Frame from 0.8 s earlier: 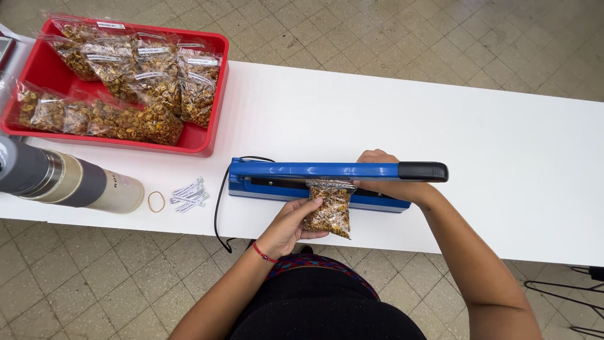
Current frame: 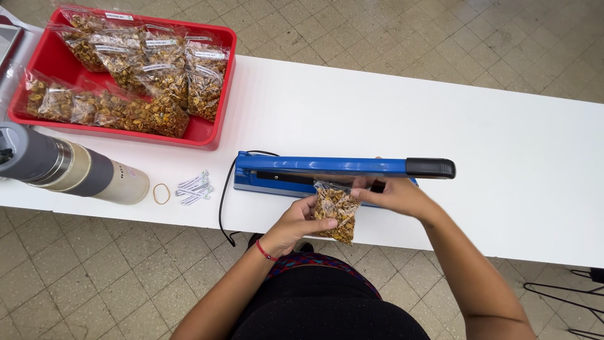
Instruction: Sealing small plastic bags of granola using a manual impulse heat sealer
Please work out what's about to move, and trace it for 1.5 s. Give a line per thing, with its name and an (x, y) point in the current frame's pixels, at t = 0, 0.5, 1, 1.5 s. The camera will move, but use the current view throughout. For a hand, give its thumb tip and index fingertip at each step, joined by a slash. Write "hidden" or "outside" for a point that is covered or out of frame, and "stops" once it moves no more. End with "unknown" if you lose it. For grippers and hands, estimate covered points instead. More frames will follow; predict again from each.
small clear plastic bag of granola: (335, 212) (317, 210) (312, 211) (302, 207)
left hand: (339, 222)/(338, 204) (320, 222)/(311, 196) (310, 196)/(308, 194) (181, 198)/(169, 188)
right hand: (352, 197)/(357, 193) (343, 203)/(344, 203) (339, 200)/(343, 202) (226, 232)/(219, 214)

